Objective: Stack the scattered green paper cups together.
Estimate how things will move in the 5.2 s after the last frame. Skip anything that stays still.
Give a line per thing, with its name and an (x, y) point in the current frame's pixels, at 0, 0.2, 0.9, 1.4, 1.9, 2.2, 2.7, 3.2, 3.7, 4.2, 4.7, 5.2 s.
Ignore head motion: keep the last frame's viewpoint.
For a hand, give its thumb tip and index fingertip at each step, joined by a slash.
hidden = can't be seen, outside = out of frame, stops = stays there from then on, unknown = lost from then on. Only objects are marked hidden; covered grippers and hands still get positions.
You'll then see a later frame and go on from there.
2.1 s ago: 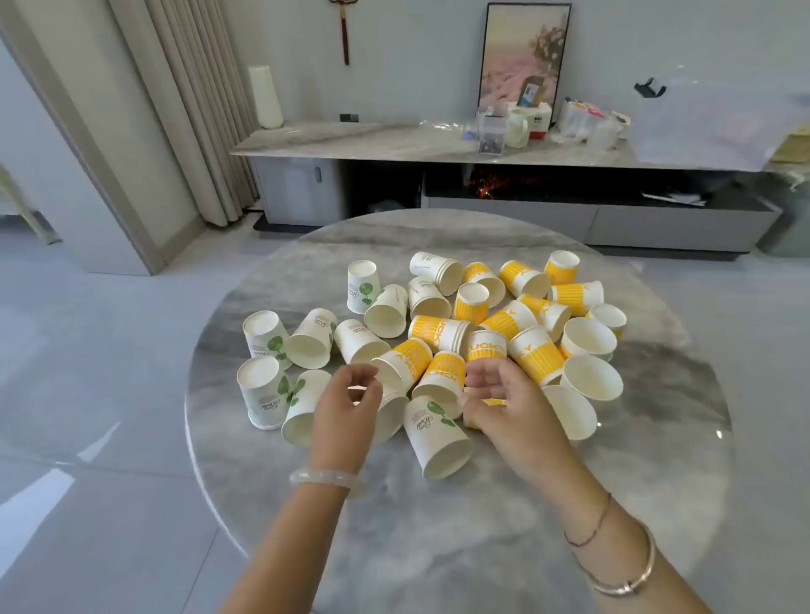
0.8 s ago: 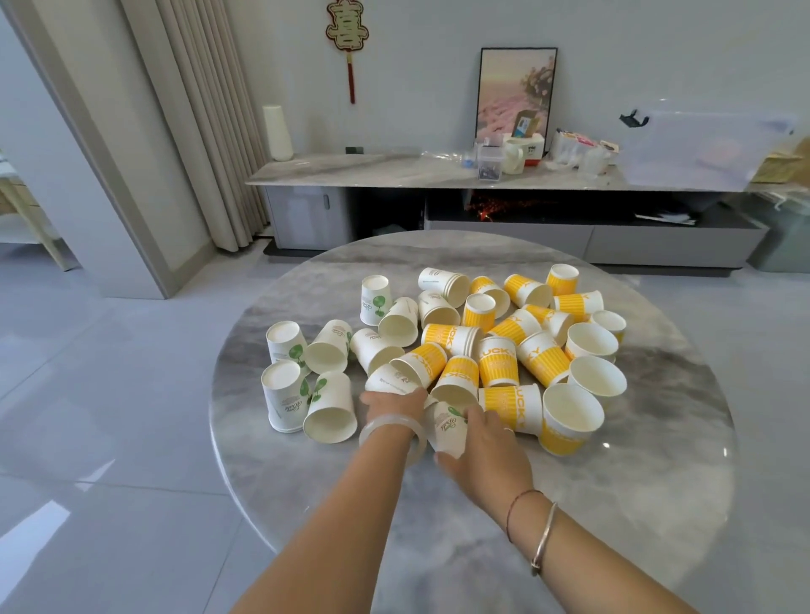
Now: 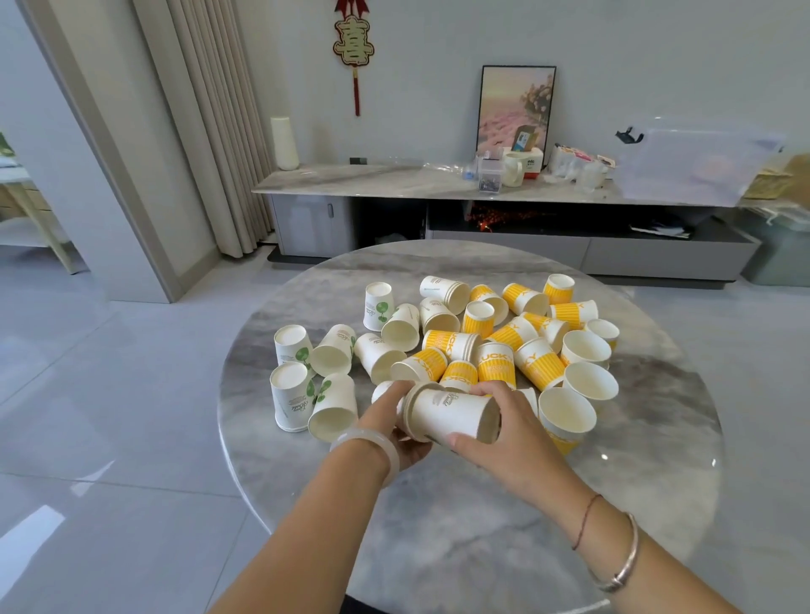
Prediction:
white paper cup with green leaves: (397, 405) (402, 403) (424, 426) (381, 456) (372, 451) (380, 429) (382, 400) (353, 403) (389, 436) (395, 445) (398, 444) (403, 454)
white paper cup with green leaves: (453, 417) (458, 408) (454, 419) (405, 446) (395, 444) (402, 422) hidden hidden hidden hidden hidden hidden
white paper cup with green leaves: (333, 408) (333, 408) (333, 408) (333, 408) (340, 400) (382, 330) (425, 396) (380, 392) (398, 410) (402, 417) (399, 415) hidden
white paper cup with green leaves: (292, 395) (292, 395) (292, 395) (292, 395) (292, 395) (292, 395) (292, 395) (292, 395) (292, 395) (290, 381) (389, 333) (419, 376)
left hand: (424, 383)/(421, 398) (435, 380)/(433, 396) (448, 392)/(455, 420) (395, 416)/(412, 457) (394, 408)/(407, 438) (394, 395)/(408, 422) (402, 367)/(419, 386) (373, 369)/(398, 393) (318, 393)/(242, 369) (314, 383)/(284, 363) (402, 348)/(374, 329) (410, 462)/(388, 367)
right hand: (446, 432)/(467, 389) (442, 421)/(467, 363) (455, 381)/(478, 340) (365, 386)/(364, 375) (356, 372)/(349, 365) (407, 307)/(409, 309) (451, 381)/(459, 384) (392, 383)/(383, 369) (424, 410)/(406, 401) (420, 415)/(410, 418) (438, 342)/(441, 329) (399, 387)/(423, 335)

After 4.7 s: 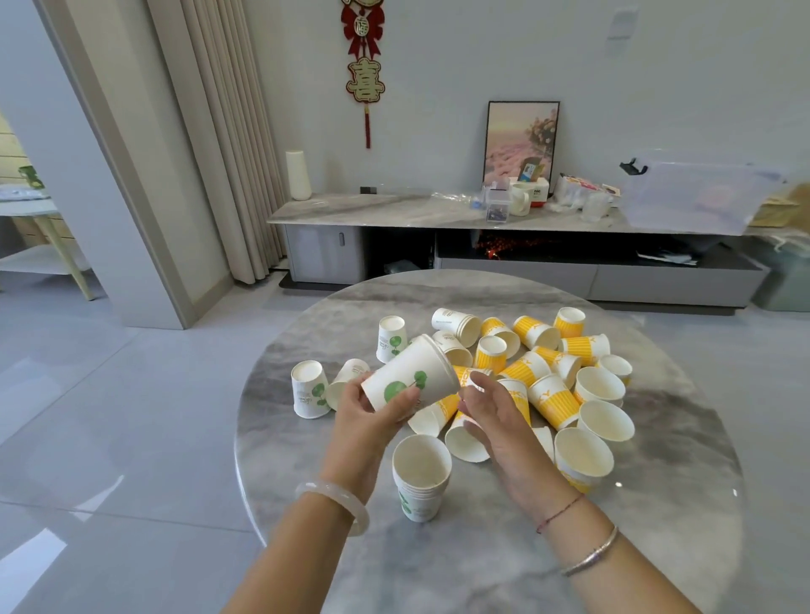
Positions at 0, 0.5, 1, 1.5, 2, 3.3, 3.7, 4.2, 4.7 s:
white paper cup with green leaves: (421, 494) (424, 500) (420, 495) (415, 482) (410, 486) (467, 478) (465, 471) (468, 460) (454, 460)
white paper cup with green leaves: (410, 379) (439, 421) (429, 458) (429, 449) (423, 446) hidden hidden hidden hidden
white paper cup with green leaves: (310, 389) (310, 389) (310, 389) (315, 388) (295, 365) (468, 381) (466, 402) (473, 402) (455, 407)
white paper cup with green leaves: (347, 381) (347, 381) (347, 381) (347, 381) (347, 381) (347, 381) (347, 381) (347, 381) (336, 368)
left hand: (425, 397)/(395, 374) (431, 508)/(406, 408) (404, 492)/(416, 450) (335, 371)/(297, 346) (300, 361)/(294, 385) (470, 408)/(441, 362) (463, 406)/(468, 391) (343, 388)/(346, 357) (315, 361)/(318, 363)
right hand: (460, 390)/(461, 373) (421, 434)/(443, 381) (405, 489)/(426, 414) (406, 485)/(430, 406) (396, 486)/(424, 407) (439, 445)/(473, 376) (443, 442)/(475, 373) (452, 441)/(482, 375) (437, 449)/(463, 385)

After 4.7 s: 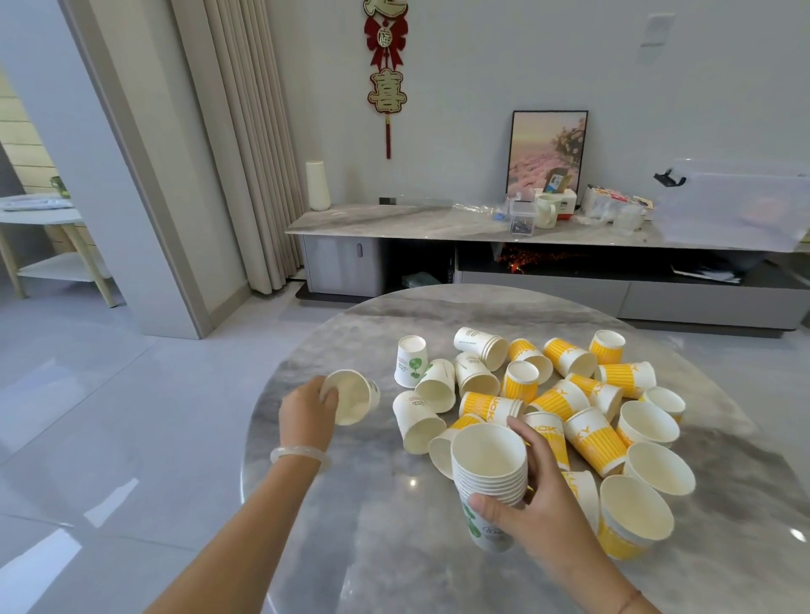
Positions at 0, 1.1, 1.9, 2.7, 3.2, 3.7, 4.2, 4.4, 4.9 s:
white paper cup with green leaves: (487, 522) (510, 533) (498, 532) (506, 541) (507, 528) (505, 515) (507, 552) (512, 553) (513, 555)
white paper cup with green leaves: (351, 396) (517, 466) (505, 463) hidden hidden hidden hidden hidden hidden
white paper cup with green leaves: (418, 422) (404, 429) (395, 375) (504, 466) (513, 466) (514, 462) (496, 484) hidden hidden
white paper cup with green leaves: (437, 385) (437, 385) (437, 385) (437, 385) (437, 385) (422, 377) (471, 418) (492, 455) (512, 473)
left hand: (327, 388)/(331, 389) (374, 421)/(406, 379) (434, 406)/(416, 367) (530, 475)/(518, 421) (423, 392)/(418, 371) (399, 375)/(399, 378) (428, 391)/(442, 388) (450, 422)/(470, 425) (485, 424)/(486, 451)
right hand: (466, 504)/(496, 427) (487, 516)/(516, 446) (473, 513)/(505, 442) (479, 516)/(509, 444) (486, 513)/(510, 441) (487, 506)/(514, 433) (476, 532)/(497, 456) (479, 531)/(505, 452) (480, 530)/(511, 452)

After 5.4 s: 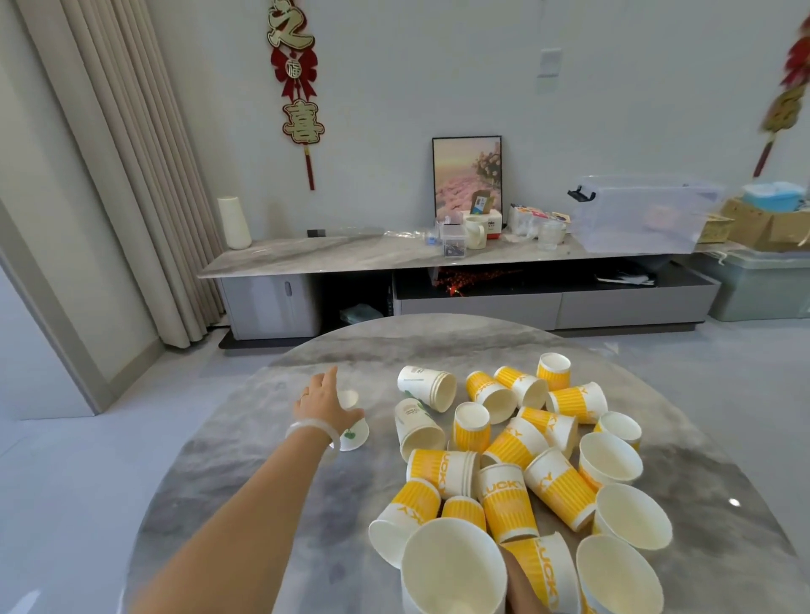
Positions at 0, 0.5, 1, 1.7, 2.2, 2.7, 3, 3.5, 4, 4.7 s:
white paper cup with green leaves: outside outside outside outside (525, 606) outside outside outside outside outside
white paper cup with green leaves: (359, 440) (374, 457) (395, 480) (490, 469) (520, 469) (530, 543) (517, 532) (509, 536) (498, 576) hidden
white paper cup with green leaves: (419, 429) (419, 429) (419, 429) (419, 429) (419, 429) (419, 429) (424, 428) (397, 391) (436, 449) (510, 575)

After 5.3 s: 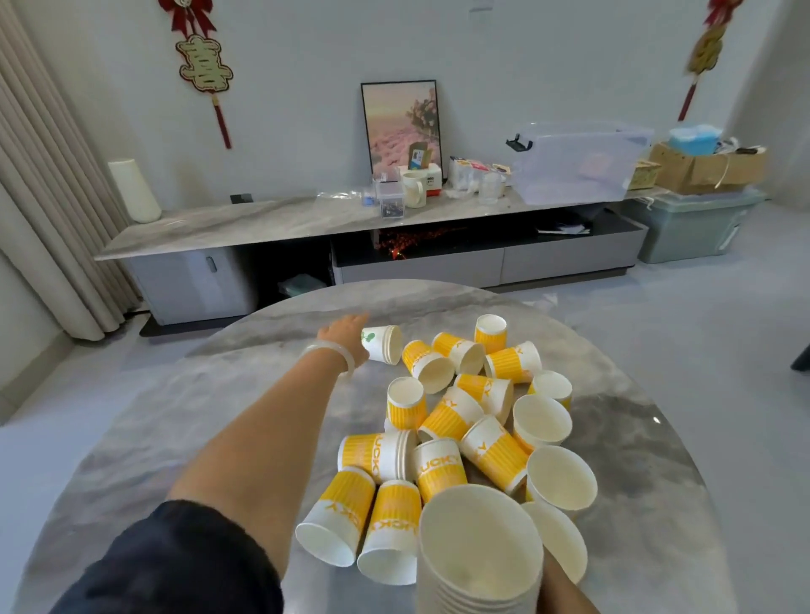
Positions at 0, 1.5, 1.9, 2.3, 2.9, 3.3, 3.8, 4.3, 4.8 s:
white paper cup with green leaves: hidden outside outside outside outside outside outside (722, 551) (746, 425)
white paper cup with green leaves: (480, 544) (477, 483) outside hidden hidden hidden hidden hidden hidden
short stack of green-leaf paper cups: (380, 343) (360, 309) (351, 413) outside outside outside (483, 558) (641, 393) (698, 322)
left hand: (363, 349)/(365, 312) (369, 334)/(361, 317) (387, 432)/(379, 370) outside/(440, 569) outside/(399, 590) outside/(403, 553) outside/(454, 462) (759, 432)/(589, 346) (757, 335)/(660, 307)
right hand: (618, 431)/(574, 446) (432, 596)/(474, 451) outside/(444, 591) outside outside outside outside/(503, 550) outside/(724, 538) (727, 444)/(761, 409)

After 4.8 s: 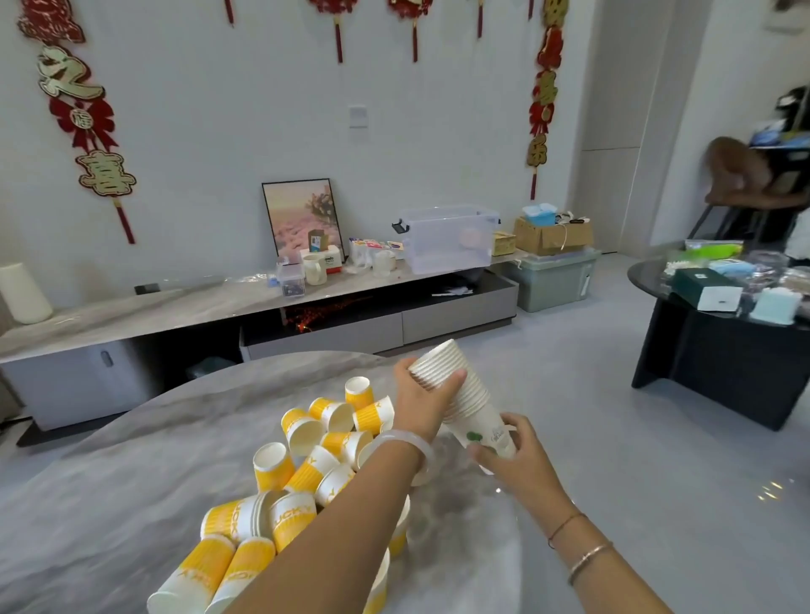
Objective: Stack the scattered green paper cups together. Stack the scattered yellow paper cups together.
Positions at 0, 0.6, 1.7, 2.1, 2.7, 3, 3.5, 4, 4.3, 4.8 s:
white paper cup with green leaves: (485, 434) (476, 397) (451, 406) stops
short stack of green-leaf paper cups: (439, 366) (475, 448) (450, 457) stops
yellow paper cup: (376, 582) (376, 582) (376, 582) (353, 585) outside (210, 604) outside outside outside outside
yellow paper cup: (282, 611) (282, 611) (282, 611) (282, 611) (294, 599) (298, 594) (297, 565) (234, 571) (221, 584) (255, 581)
left hand: (465, 371)/(426, 358) (474, 427)/(488, 425) outside/(267, 601) outside outside/(269, 577) outside/(200, 576) outside/(197, 609) outside/(192, 609) outside/(195, 598) outside/(217, 594)
right hand: (467, 449)/(490, 421) (460, 404)/(477, 384) (317, 573)/(330, 554) (350, 580)/(364, 579) (253, 611)/outside (314, 566)/(329, 559) (311, 556)/(318, 585) (252, 563)/(245, 588) (221, 605)/outside (385, 530)/(387, 501)

